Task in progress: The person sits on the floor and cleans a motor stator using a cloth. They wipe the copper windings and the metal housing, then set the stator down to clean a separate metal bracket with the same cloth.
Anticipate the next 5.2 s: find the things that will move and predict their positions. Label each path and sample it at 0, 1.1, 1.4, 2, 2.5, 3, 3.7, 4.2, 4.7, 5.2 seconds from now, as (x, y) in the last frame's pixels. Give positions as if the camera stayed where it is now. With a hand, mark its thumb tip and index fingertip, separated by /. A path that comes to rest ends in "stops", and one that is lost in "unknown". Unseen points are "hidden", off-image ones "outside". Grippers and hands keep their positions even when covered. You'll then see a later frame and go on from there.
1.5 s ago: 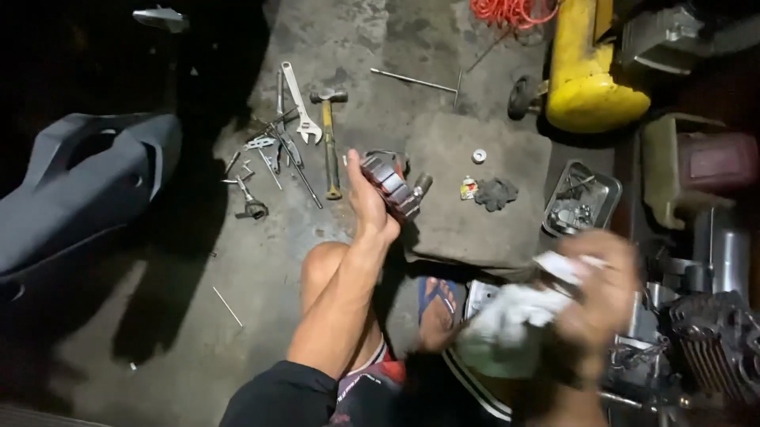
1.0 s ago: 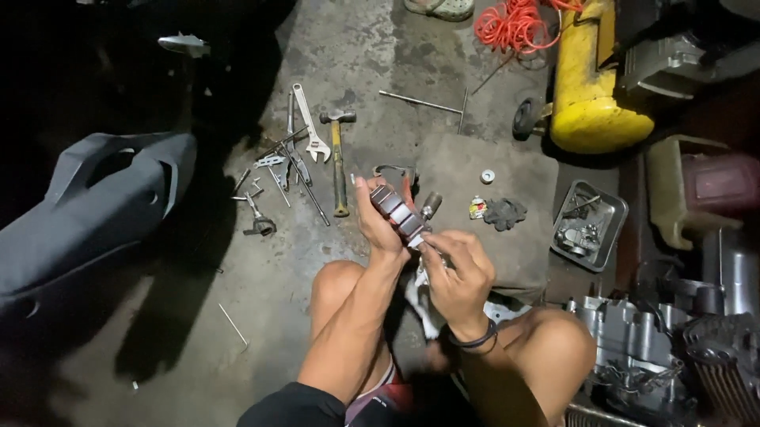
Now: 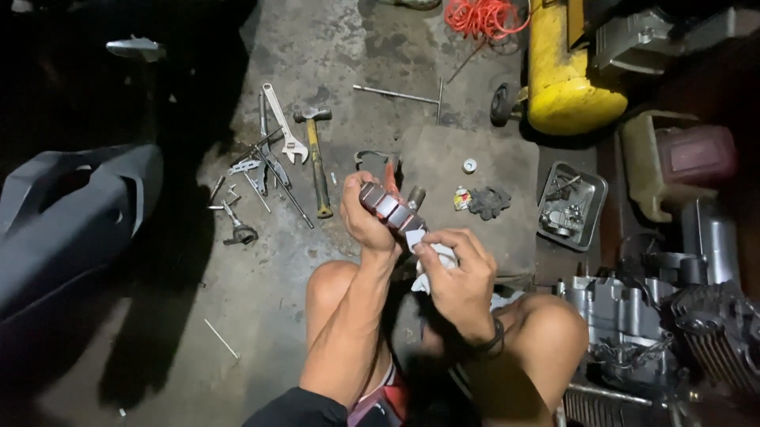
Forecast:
copper-wound stator with cable: (392, 210) (304, 236) (317, 237) (362, 246) (356, 245) (360, 243) (366, 240) (380, 255) (385, 265) (386, 274)
white cloth: (430, 261) (531, 259) stops
dark gray rag: (488, 203) (486, 201) (476, 169) (400, 227) (401, 232) (400, 246) (403, 253) (414, 234) (414, 215) (418, 212)
left hand: (353, 181)/(375, 184) (265, 196)/(291, 200) (281, 196)/(305, 201) (325, 199)/(348, 210) (330, 199)/(351, 209) (334, 198)/(355, 206) (341, 193)/(364, 203) (351, 206)/(378, 218) (368, 222)/(394, 233) (377, 231)/(399, 243)
right hand: (424, 241)/(430, 239) (495, 199)/(496, 183) (488, 168)/(492, 161) (408, 229)/(409, 221) (413, 220)/(412, 217) (417, 236)/(416, 231) (415, 251)/(410, 250) (427, 221)/(427, 217) (421, 223)/(420, 216) (422, 215)/(419, 207)

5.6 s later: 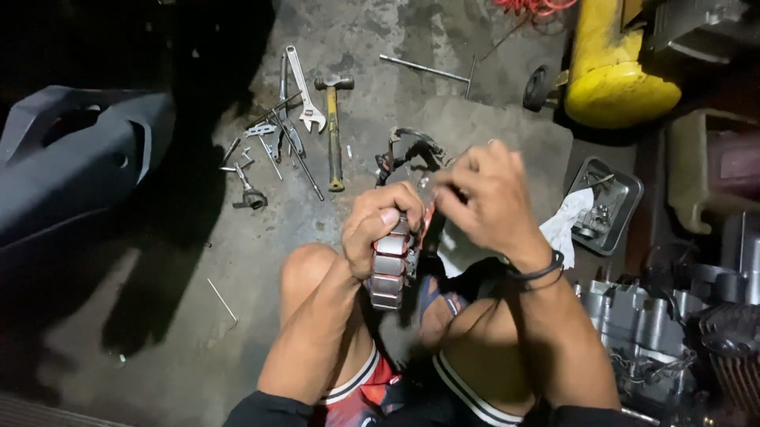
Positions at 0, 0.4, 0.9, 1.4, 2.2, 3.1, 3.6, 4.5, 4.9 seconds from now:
copper-wound stator with cable: (391, 257) (389, 261) (359, 242) (359, 240) (357, 234) (364, 233) (358, 231) (364, 237) (365, 240)
dark gray rag: (430, 186) (433, 195) (439, 199) (416, 182) (431, 201) (424, 163) (422, 202) (409, 198) (432, 219)
left hand: (396, 215)/(416, 228) (390, 222)/(410, 233) (328, 185)/(355, 201) (329, 186)/(352, 200) (321, 183)/(345, 197) (331, 179)/(351, 190) (330, 176)/(352, 188) (344, 177)/(350, 192) (339, 182)/(358, 196)
right hand: (436, 186)/(441, 183) (438, 189)/(443, 184) (460, 179)/(459, 176) (424, 191)/(424, 187) (430, 194)/(432, 188) (428, 189)/(427, 176) (426, 210)/(422, 205) (429, 212)/(415, 189) (429, 207)/(419, 188)

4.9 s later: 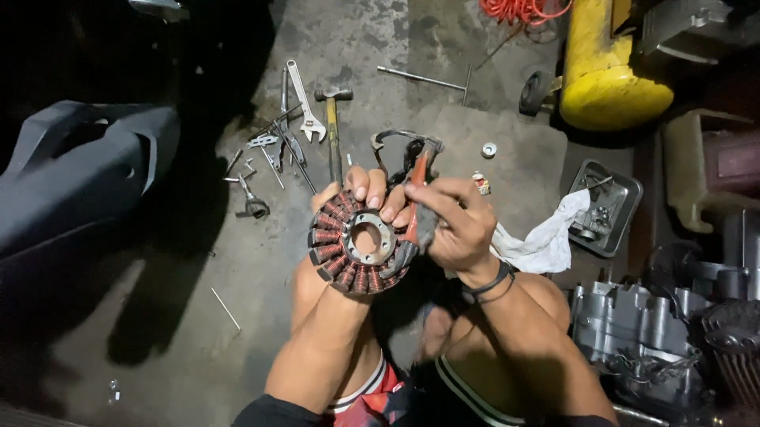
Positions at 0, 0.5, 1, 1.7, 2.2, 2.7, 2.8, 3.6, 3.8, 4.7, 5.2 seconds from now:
copper-wound stator with cable: (360, 242) (376, 255) (371, 241) (369, 229) (387, 287) (369, 291) (367, 290) (372, 296) (362, 289) (374, 245) (337, 206)
dark gray rag: (425, 221) (410, 161) (414, 176) (462, 174) (426, 193) (399, 199) (400, 207) (411, 207) (404, 214) (411, 190) (463, 232)
left hand: (334, 186)/(352, 199) (347, 198)/(374, 214) (346, 187)/(368, 201) (348, 176)/(374, 190) (402, 262)/(411, 263) (379, 269)/(391, 274) (378, 267)/(390, 272) (379, 266)/(393, 269) (366, 249)/(383, 256) (330, 201)/(356, 204) (285, 178)/(322, 181)
right hand: (422, 209)/(412, 191) (439, 162)/(439, 158) (434, 181)/(431, 175) (504, 163)/(504, 158) (420, 226)/(416, 223) (411, 213)/(408, 211) (405, 227)/(396, 222) (420, 221)/(407, 214) (425, 227)/(403, 217) (407, 196)/(408, 200) (471, 225)/(470, 203)

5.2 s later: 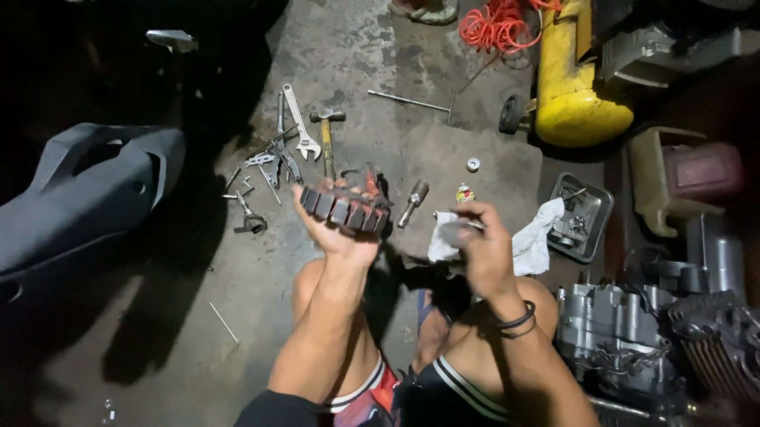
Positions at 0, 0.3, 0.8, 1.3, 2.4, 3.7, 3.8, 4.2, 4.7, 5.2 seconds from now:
copper-wound stator with cable: (344, 210) (414, 165) (514, 154) (522, 160) (479, 176) (431, 156) (431, 153) (419, 144) (377, 131) (370, 138)
dark gray rag: (456, 231) (473, 190) (520, 208) (516, 207) (501, 208) (446, 186) (433, 186) (425, 204) (384, 142) (351, 171)
left hand: (298, 186)/(332, 188) (346, 153)/(382, 145) (434, 161)/(423, 140) (426, 198)/(413, 184) (449, 194)/(472, 144) (417, 177)/(413, 150) (415, 176)/(412, 149) (417, 170)/(402, 145) (378, 150)/(362, 148) (378, 164)/(361, 153)
right hand: (463, 224)/(461, 206) (435, 190)/(461, 132) (540, 136)/(524, 148) (545, 150)/(527, 167) (493, 152)/(485, 171) (455, 187)/(446, 175) (450, 194)/(438, 180) (441, 205)/(429, 197) (393, 148)/(394, 141) (365, 172)/(362, 166)

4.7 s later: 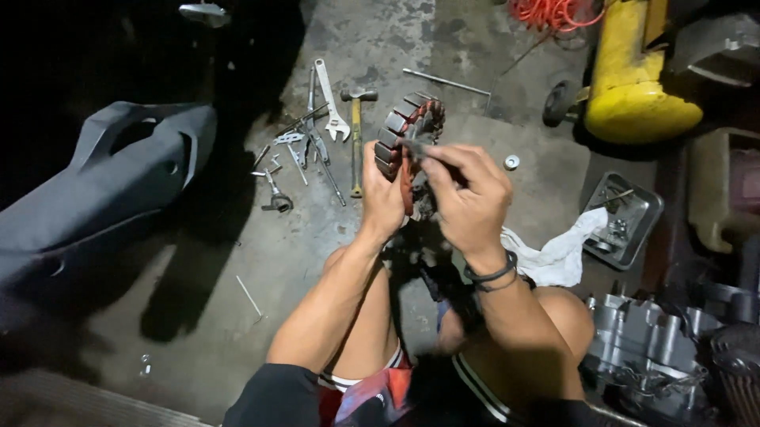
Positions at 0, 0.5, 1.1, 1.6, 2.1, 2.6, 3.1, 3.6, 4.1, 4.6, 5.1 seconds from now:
copper-wound stator with cable: (410, 133) (402, 139) (388, 141) (396, 146) (408, 143) (401, 144) (404, 147) (395, 148) (402, 152) (392, 159) (407, 159)
dark gray rag: (418, 151) (380, 180) (378, 219) (373, 215) (374, 204) (386, 228) (393, 209) (432, 230) (412, 239) (422, 223) (427, 244)
left hand: (410, 154)/(393, 149) (409, 168)/(391, 154) (371, 159)/(365, 138) (387, 156)/(387, 151) (397, 160)/(386, 144) (393, 152)/(388, 146) (404, 163)/(393, 162) (384, 160)/(380, 151) (389, 166)/(383, 151) (389, 165)/(385, 156) (399, 166)/(396, 164)
right hand: (426, 157)/(428, 151) (395, 182)/(392, 176) (392, 215)/(389, 210) (385, 213)/(382, 210) (385, 208)/(381, 204) (395, 227)/(388, 222) (399, 218)/(395, 213) (444, 220)/(439, 216) (406, 231)/(404, 230) (408, 229)/(409, 220) (421, 225)/(424, 216)

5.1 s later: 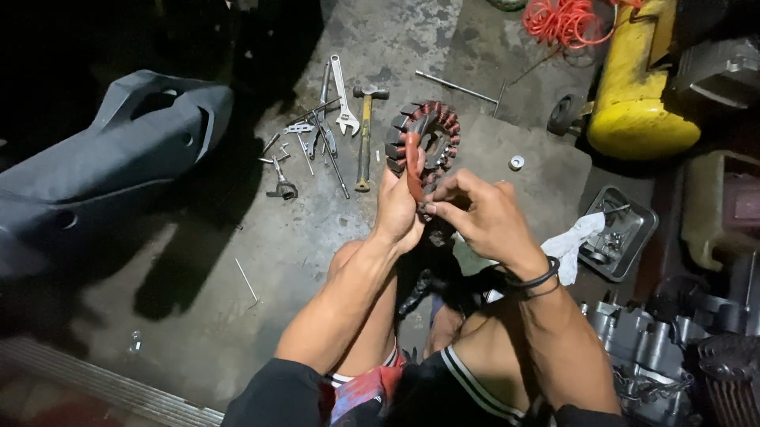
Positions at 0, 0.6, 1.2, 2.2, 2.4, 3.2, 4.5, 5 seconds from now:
copper-wound stator with cable: (423, 142) (436, 147) (455, 152) (422, 150) (400, 147) (410, 153) (388, 148) (379, 142)
dark gray rag: (436, 223) (449, 214) (501, 221) (467, 223) (446, 234) (429, 232) (427, 214) (422, 226)
left hand: (415, 148)/(412, 147) (418, 156)/(420, 138) (440, 163)/(434, 142) (398, 158)/(413, 137) (370, 155)/(404, 135) (387, 168)/(392, 141) (362, 159)/(389, 137) (354, 155)/(387, 136)
right hand: (432, 204)/(435, 196) (446, 213)/(443, 201) (502, 198)/(507, 189) (489, 203)/(489, 195) (464, 220)/(465, 215) (425, 229)/(429, 224) (423, 219)/(433, 209) (427, 225)/(430, 222)

